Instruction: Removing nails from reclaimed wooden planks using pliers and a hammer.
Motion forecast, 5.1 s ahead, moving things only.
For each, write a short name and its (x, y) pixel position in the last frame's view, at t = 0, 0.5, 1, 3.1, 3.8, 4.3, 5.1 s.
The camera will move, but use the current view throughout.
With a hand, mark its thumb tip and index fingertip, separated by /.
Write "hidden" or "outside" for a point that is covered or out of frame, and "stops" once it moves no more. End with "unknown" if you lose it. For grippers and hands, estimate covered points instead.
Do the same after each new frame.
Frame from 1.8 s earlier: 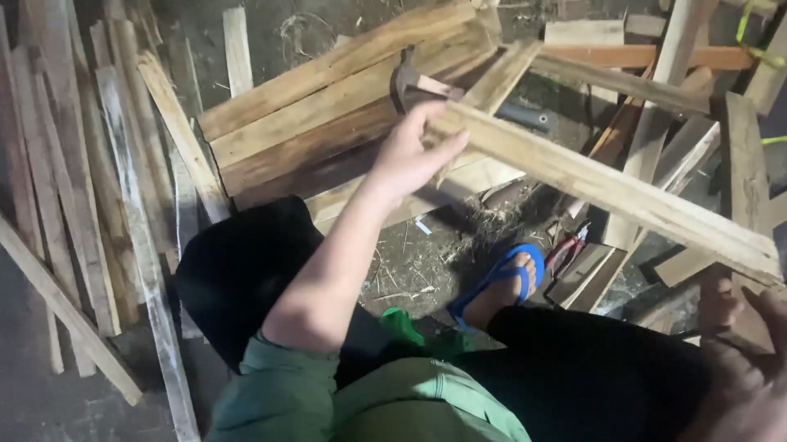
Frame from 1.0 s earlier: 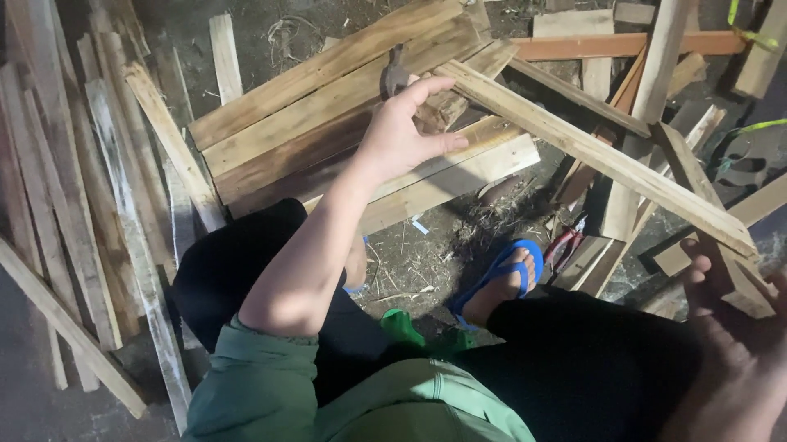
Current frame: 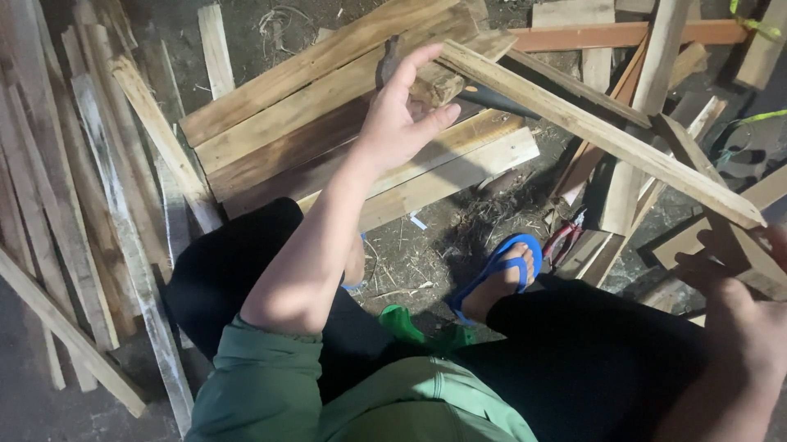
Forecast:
nailed wooden slat frame: (603, 133) (606, 130) (608, 125) (610, 106) (575, 148) (570, 167) (429, 145)
left hand: (455, 115)/(441, 49) (464, 115)/(443, 41) (465, 97)/(438, 31) (395, 55)/outside outside/(210, 18) outside (713, 135)/(649, 136)

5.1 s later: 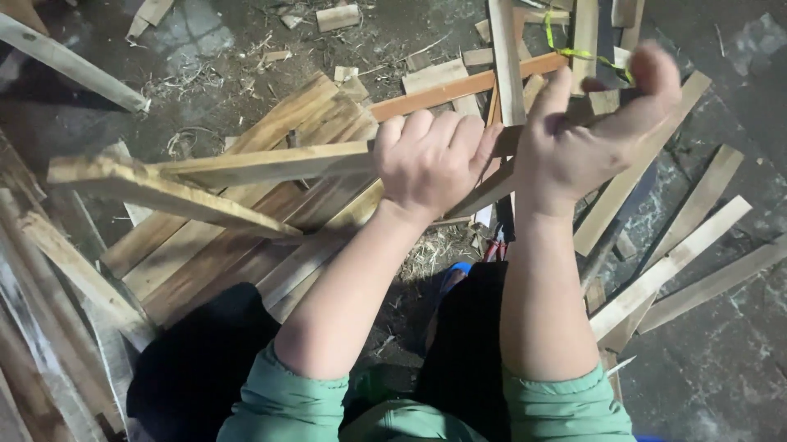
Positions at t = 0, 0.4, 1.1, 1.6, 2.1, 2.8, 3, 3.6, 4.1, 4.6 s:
nailed wooden slat frame: (332, 161) (334, 154) (303, 141) (278, 175) (293, 196) (276, 140) (263, 143) (276, 175) (279, 201) (285, 160)
left hand: (492, 114)/(467, 126) (485, 117)/(462, 136) (491, 126)/(456, 145) (468, 140)/(436, 165) (458, 160)/(429, 169) (438, 130)/(421, 150) (421, 119)/(398, 151) (494, 212)/(402, 126) (465, 209)/(441, 220) (447, 241)/(453, 118)
right hand: (572, 76)/(646, 47) (565, 123)/(593, 115) (532, 134)/(553, 119) (576, 193)/(539, 197) (567, 272)/(560, 276) (559, 231)/(634, 178) (536, 215)/(556, 129) (468, 222)/(462, 193) (482, 199)/(444, 196) (465, 211)/(461, 156)

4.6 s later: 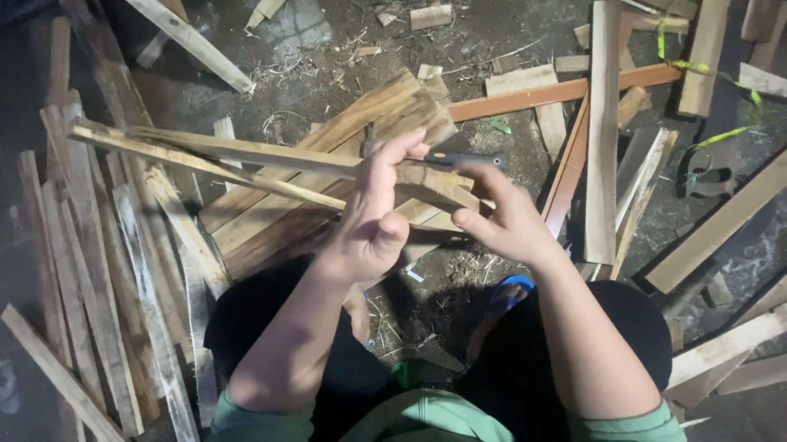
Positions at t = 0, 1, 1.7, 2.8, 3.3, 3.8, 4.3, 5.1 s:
nailed wooden slat frame: (280, 157) (297, 158) (317, 127) (392, 161) (320, 80) (236, 133) (220, 153) (310, 122)
left hand: (386, 236)/(423, 129) (464, 239)/(459, 157) (445, 180)/(427, 141) (330, 103)/(327, 102) (412, 173)/(362, 103) (330, 233)/(266, 191) (360, 286)/(305, 252) (403, 304)/(394, 292)
right hand: (451, 215)/(456, 163) (462, 202)/(517, 188) (702, 179)/(737, 151) (446, 267)/(452, 221) (636, 301)/(661, 313) (630, 239)/(644, 251) (277, 173)/(288, 201) (344, 193)/(331, 186)

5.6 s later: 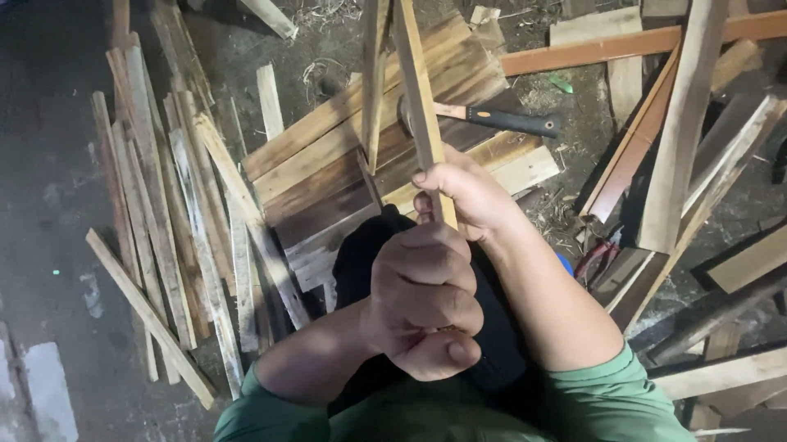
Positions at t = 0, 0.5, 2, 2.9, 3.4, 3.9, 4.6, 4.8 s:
nailed wooden slat frame: (421, 110) (395, 121) (416, 126) (406, 126) (488, 94) (448, 104) (377, 147) (348, 160)
red-handled pliers: (598, 258) (598, 258) (583, 272) (578, 277) (559, 266) (561, 254) (518, 325) (505, 336)
left hand: (488, 339)/(476, 328) (461, 300)/(463, 300) (392, 249)/(391, 265) (390, 263)/(387, 269) (479, 228)/(463, 262) (503, 240)/(495, 272) (447, 258)/(453, 290) (427, 258)/(434, 291)
right hand: (427, 176)/(417, 160) (474, 198)/(455, 168) (569, 277)/(576, 284) (589, 284)/(580, 293) (573, 281)/(567, 290) (580, 275)/(570, 267) (521, 400)/(521, 375) (506, 428)/(502, 389)

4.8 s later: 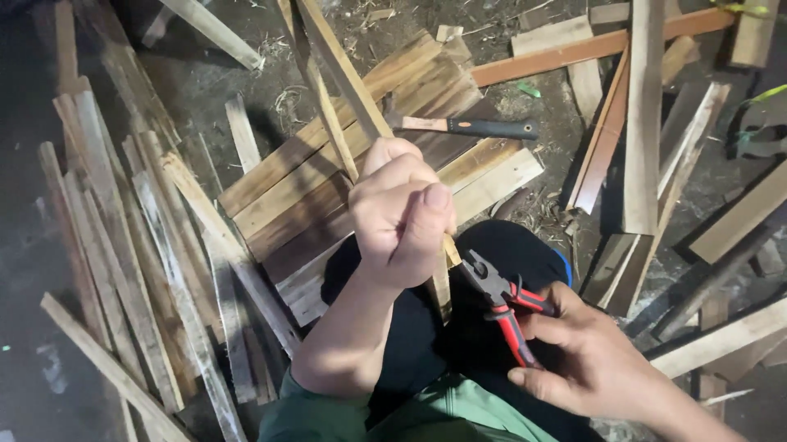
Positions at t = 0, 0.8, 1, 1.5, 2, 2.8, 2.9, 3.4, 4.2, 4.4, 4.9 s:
nailed wooden slat frame: (365, 110) (349, 115) (354, 123) (363, 110) (372, 107) (351, 111) (352, 110) (342, 108) (344, 115) (332, 113) (310, 121)
red-handled pliers: (504, 303) (503, 321) (506, 317) (513, 308) (504, 316) (493, 304) (492, 296) (485, 290) (476, 291) (500, 301) (454, 275)
left hand: (446, 195)/(452, 233) (451, 195)/(448, 234) (454, 181)/(453, 219) (467, 169)/(459, 212) (462, 178)/(461, 220) (405, 186)/(418, 231) (403, 185)/(417, 231) (408, 195)/(415, 225) (393, 205)/(398, 237) (367, 199)/(378, 232) (331, 211)/(353, 247)
right hand: (520, 379)/(511, 344) (519, 410)/(523, 384) (529, 403)/(526, 380) (525, 368)/(538, 335) (522, 380)/(512, 343) (517, 376)/(509, 343) (523, 369)/(518, 328) (516, 344)/(520, 324) (503, 346)/(510, 334) (529, 348)/(514, 317) (490, 304)/(488, 279)

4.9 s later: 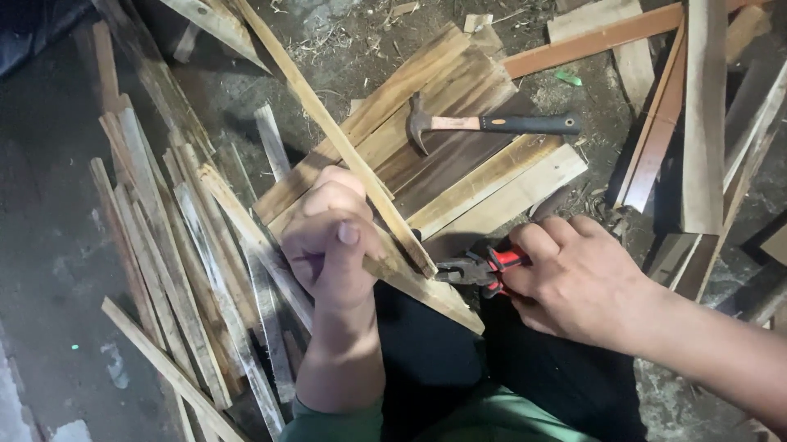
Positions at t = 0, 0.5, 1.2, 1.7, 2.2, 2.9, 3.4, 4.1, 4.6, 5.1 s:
nailed wooden slat frame: (330, 129) (320, 127) (290, 140) (339, 130) (309, 139) (302, 144) (301, 138) (303, 141) (304, 137) (330, 132)
red-handled pliers: (482, 271) (471, 286) (471, 273) (520, 248) (468, 268) (459, 256) (457, 257) (459, 262) (463, 261) (468, 253)
left hand: (359, 226)/(383, 258) (343, 225)/(369, 257) (344, 227)/(360, 259) (361, 220)/(359, 261) (288, 181)/(327, 233) (284, 178)/(329, 239) (286, 175)/(333, 236) (302, 178)/(338, 242) (309, 198)/(346, 254) (358, 180)/(390, 238)
right hand: (522, 300)/(518, 273) (495, 324)/(491, 302) (475, 298)/(493, 292) (521, 271)/(544, 264) (473, 283)/(491, 267) (452, 274)/(474, 263) (453, 275)/(475, 267) (452, 279)/(474, 275) (460, 278)/(478, 274) (443, 272)/(478, 266)

